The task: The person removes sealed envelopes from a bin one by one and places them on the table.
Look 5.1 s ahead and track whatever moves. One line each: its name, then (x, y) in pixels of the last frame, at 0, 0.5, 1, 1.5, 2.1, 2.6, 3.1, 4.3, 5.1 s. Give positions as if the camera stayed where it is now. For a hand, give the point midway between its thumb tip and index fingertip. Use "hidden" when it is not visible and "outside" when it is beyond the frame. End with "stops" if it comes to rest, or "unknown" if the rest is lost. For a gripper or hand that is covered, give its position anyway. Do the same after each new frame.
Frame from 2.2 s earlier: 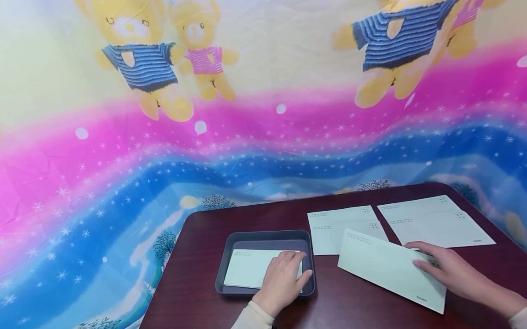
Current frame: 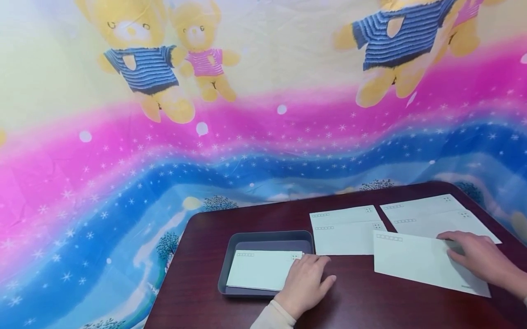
pale green envelope: (427, 261) (436, 260) (445, 257) (451, 252) (458, 250) stops
left hand: (335, 269) (342, 271) (347, 273) (353, 277) (358, 279) (366, 283) (366, 283) (360, 278) (352, 274)
right hand: (447, 248) (456, 244) (465, 241) (467, 236) (471, 233) (470, 230) (466, 232) (445, 230) (419, 234)

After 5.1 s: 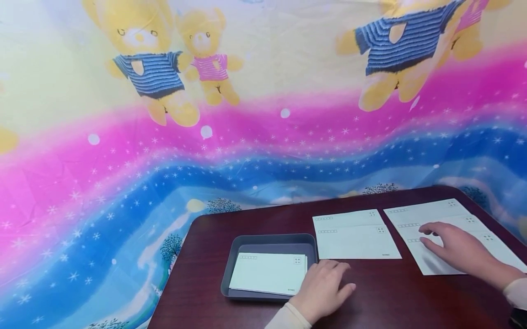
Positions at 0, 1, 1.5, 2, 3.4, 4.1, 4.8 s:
left hand: (355, 277) (346, 273) (338, 272) (332, 271) (320, 271) (309, 272) (296, 271)
right hand: (423, 238) (402, 246) (394, 251) (385, 255) (366, 267) (359, 275) (346, 276)

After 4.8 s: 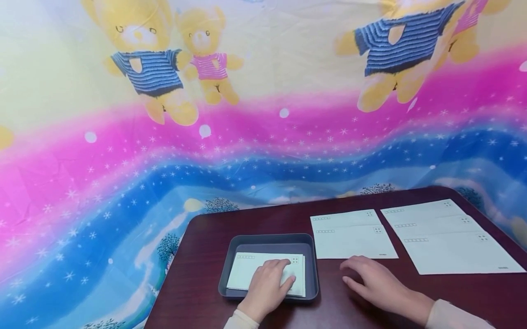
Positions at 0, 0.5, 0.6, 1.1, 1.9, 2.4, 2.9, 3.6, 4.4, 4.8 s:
left hand: (295, 270) (288, 270) (287, 270) (279, 269) (269, 265) (265, 263) stops
right hand: (344, 276) (336, 275) (334, 275) (323, 273) (303, 269) (295, 269) (290, 271) (286, 270) (288, 255) (288, 254)

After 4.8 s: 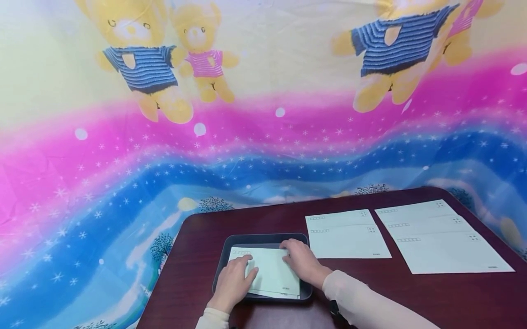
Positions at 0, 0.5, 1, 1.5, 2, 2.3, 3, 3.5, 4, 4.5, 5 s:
pale green envelope: (262, 270) (261, 269) (261, 262) (265, 255) (267, 252) (269, 249) (276, 246) (282, 248) (290, 247) (295, 248) (304, 249)
left hand: (257, 264) (256, 263) (254, 261) (254, 257) (252, 257) (252, 256) (254, 255) (255, 255) (257, 257) (260, 254) (262, 254)
right hand: (283, 254) (283, 250) (282, 243) (284, 238) (287, 236) (289, 234) (298, 231) (304, 232) (313, 231) (320, 232) (329, 234)

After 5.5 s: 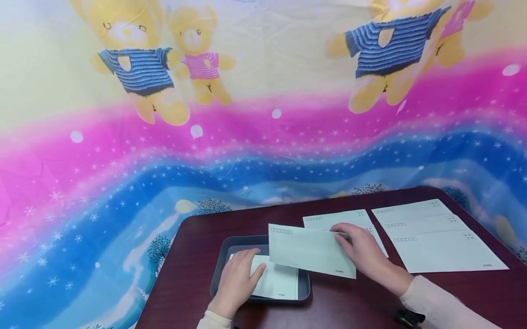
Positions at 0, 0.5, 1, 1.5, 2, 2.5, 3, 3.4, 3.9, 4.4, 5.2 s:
pale green envelope: (310, 250) (318, 252) (327, 253) (335, 251) (342, 252) (349, 254) (357, 256) (360, 262) (358, 261) stops
right hand: (335, 235) (344, 237) (355, 238) (364, 235) (371, 236) (378, 235) (384, 238) (385, 243) (383, 244) (381, 243) (378, 242)

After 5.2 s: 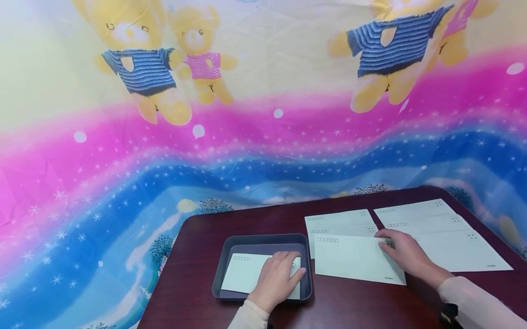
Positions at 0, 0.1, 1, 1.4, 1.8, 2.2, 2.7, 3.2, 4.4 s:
left hand: (305, 262) (305, 262) (306, 262) (307, 261) (307, 259) (307, 260) (305, 260) (302, 258) (290, 258)
right hand: (380, 242) (380, 241) (371, 239) (371, 239) (370, 237) (368, 238) (365, 235) (355, 236) (331, 248)

